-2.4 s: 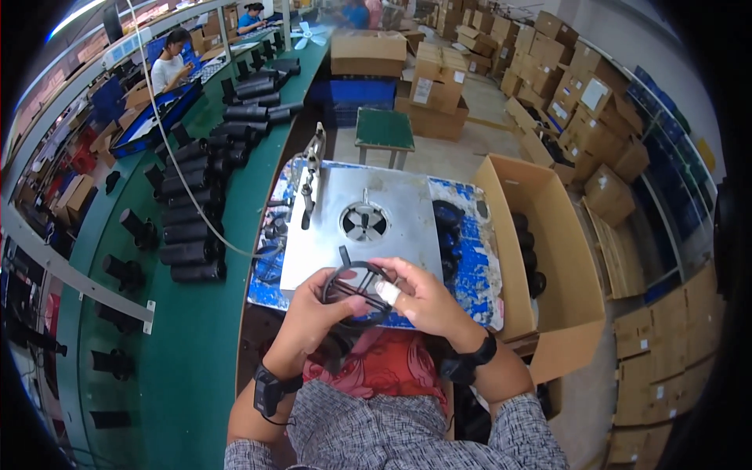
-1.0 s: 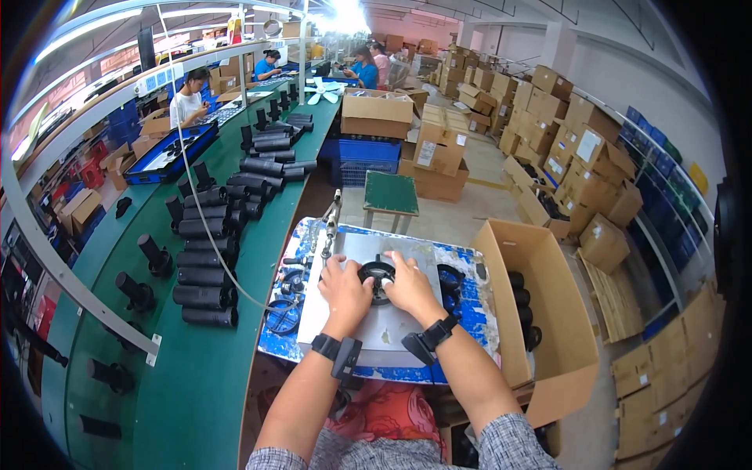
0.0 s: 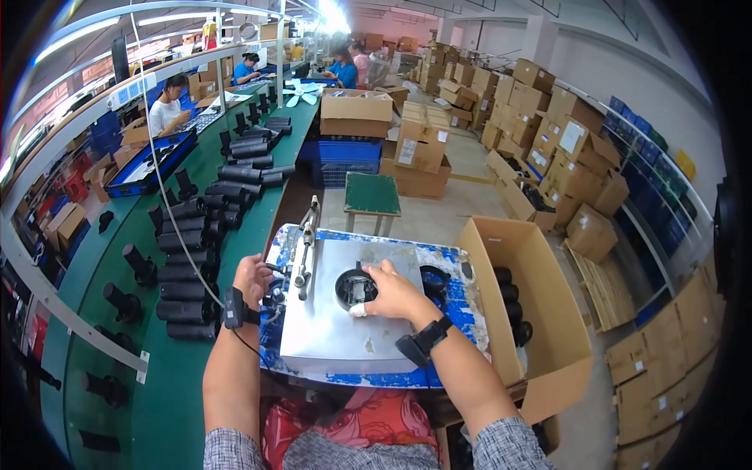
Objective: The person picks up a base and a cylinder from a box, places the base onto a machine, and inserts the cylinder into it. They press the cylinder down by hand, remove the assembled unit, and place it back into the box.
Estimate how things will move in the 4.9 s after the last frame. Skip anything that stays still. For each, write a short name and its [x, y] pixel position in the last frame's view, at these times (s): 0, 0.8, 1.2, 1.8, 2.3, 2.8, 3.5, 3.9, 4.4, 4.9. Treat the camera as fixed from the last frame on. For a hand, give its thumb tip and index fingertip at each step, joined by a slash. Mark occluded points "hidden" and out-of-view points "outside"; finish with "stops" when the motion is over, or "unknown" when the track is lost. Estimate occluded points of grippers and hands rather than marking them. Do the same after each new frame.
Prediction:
black perforated cylinder: [99, 442] [99, 442] [99, 442] [99, 442] [101, 436] [273, 384] [370, 257] [361, 267] [365, 267] [366, 264]
left hand: [261, 253]/[271, 261] [364, 308]/[358, 298] [367, 309]/[361, 304] [290, 354]/[287, 338] [85, 425]/[68, 411] [235, 412]/[236, 384] [315, 371]/[313, 347] [313, 373]/[316, 350] [269, 280]/[268, 269] [275, 270]/[272, 265]
right hand: [356, 311]/[368, 267] [371, 282]/[371, 271] [374, 282]/[371, 272] [388, 281]/[391, 269] [410, 361]/[420, 357] [309, 398]/[302, 364] [355, 274]/[376, 252] [356, 292]/[368, 262] [352, 289]/[365, 257] unknown

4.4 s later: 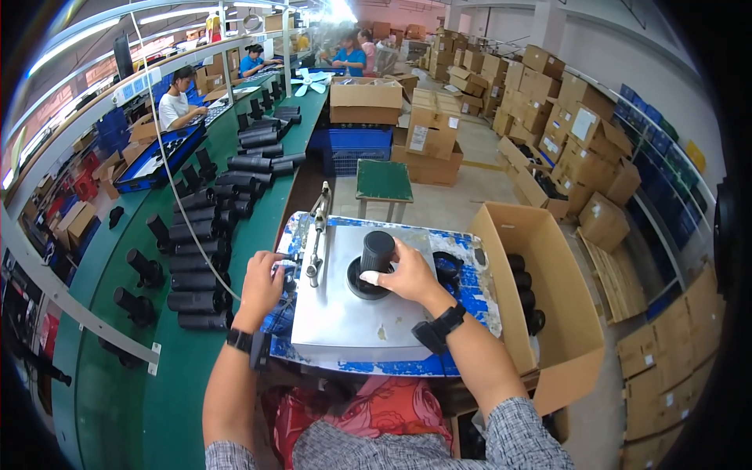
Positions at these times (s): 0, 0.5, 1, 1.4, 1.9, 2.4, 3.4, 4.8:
black plastic ring base: [369, 280] [369, 280] [370, 277] [312, 367] [126, 389] [131, 367] stops
black perforated cylinder: [377, 254] [379, 251] [381, 249] [339, 377] [109, 384] [112, 363] stops
black plastic ring base: hidden hidden hidden hidden hidden hidden [454, 324] [362, 300]
left hand: [280, 269]/[280, 258] [287, 259]/[284, 254] [276, 358]/[275, 345] [314, 406]/[286, 378] [106, 381]/[90, 389] [118, 378]/[103, 384] [350, 403]/[355, 393] [361, 303]/[351, 280]

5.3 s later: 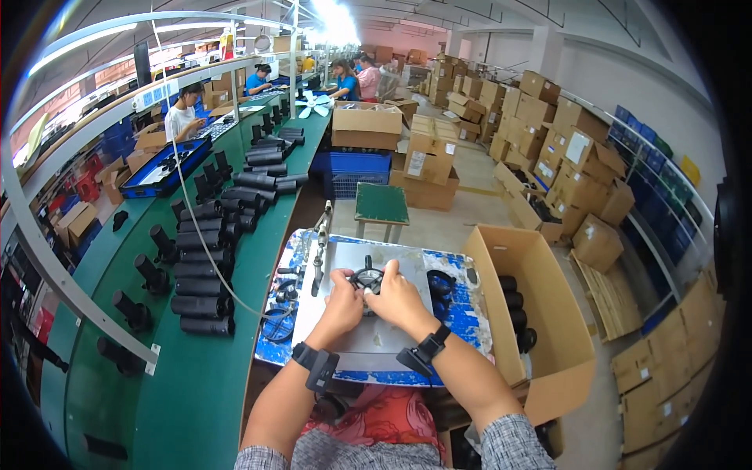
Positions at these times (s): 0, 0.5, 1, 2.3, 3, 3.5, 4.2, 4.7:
black perforated cylinder: [106, 448] [106, 448] [106, 448] [106, 448] [106, 448] [106, 448] [254, 366] [392, 258]
left hand: [361, 290]/[350, 274] [360, 286]/[352, 274] [287, 280]/[287, 276] [370, 307]/[374, 295] [380, 309]/[377, 295] [136, 391]/[130, 385] [247, 382]/[215, 354] [331, 352]/[330, 339]
right hand: [372, 293]/[390, 272] [380, 289]/[385, 269] [371, 305]/[379, 270] [379, 285]/[377, 272] [384, 278]/[382, 267] [419, 277]/[422, 268] [335, 378]/[328, 344] [378, 270]/[395, 248]

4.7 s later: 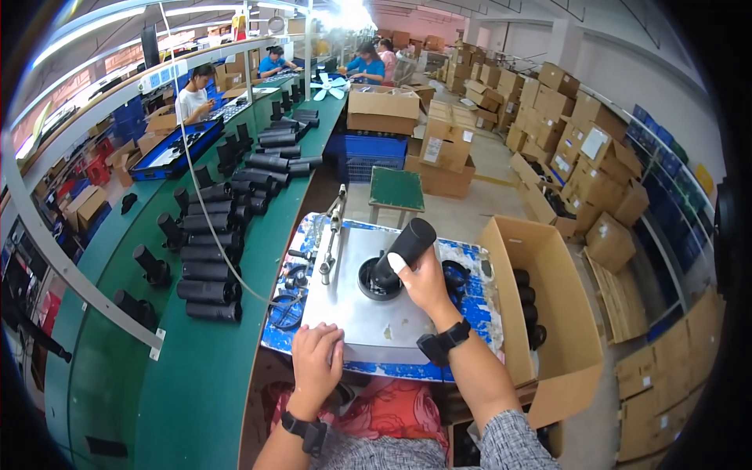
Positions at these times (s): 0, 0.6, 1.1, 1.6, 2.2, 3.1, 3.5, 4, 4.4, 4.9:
black plastic ring base: [380, 278] [380, 278] [380, 278] [380, 278] [380, 278] [279, 364] [151, 373] [130, 349] [131, 345] [136, 337]
black perforated cylinder: [407, 247] [388, 255] [387, 255] [387, 256] [387, 256] [269, 408] [134, 386] [109, 338] [112, 336] [122, 329]
black plastic ring base: hidden hidden hidden hidden hidden hidden hidden [448, 304] [482, 303] [365, 357]
left hand: [339, 342]/[338, 328] [311, 311]/[310, 300] [302, 253]/[302, 251] [301, 258]/[300, 253] [299, 256]/[296, 244] [325, 428]/[286, 421] [147, 376]/[121, 377] [108, 331]/[92, 326] [189, 385]/[167, 373] [355, 354]/[371, 345]
right hand: [391, 259]/[409, 235] [383, 281]/[394, 255] [380, 279]/[388, 247] [376, 281]/[390, 249] [374, 278]/[389, 251] [386, 382]/[395, 357] [469, 336]/[467, 320] [447, 327]/[447, 311] [479, 334]/[478, 327] [383, 376]/[377, 362]

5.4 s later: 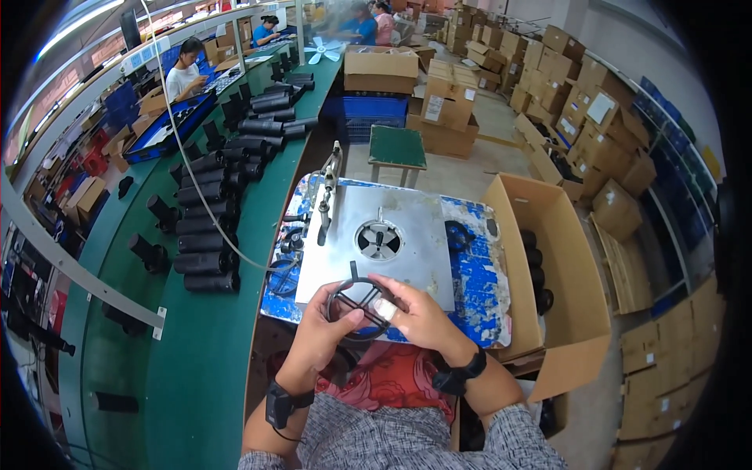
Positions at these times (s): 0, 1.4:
black plastic ring base: [358, 309] [377, 240]
left hand: [362, 312]/[351, 284] [352, 241]/[348, 231]
right hand: [378, 306]/[371, 275] [382, 252]/[393, 221]

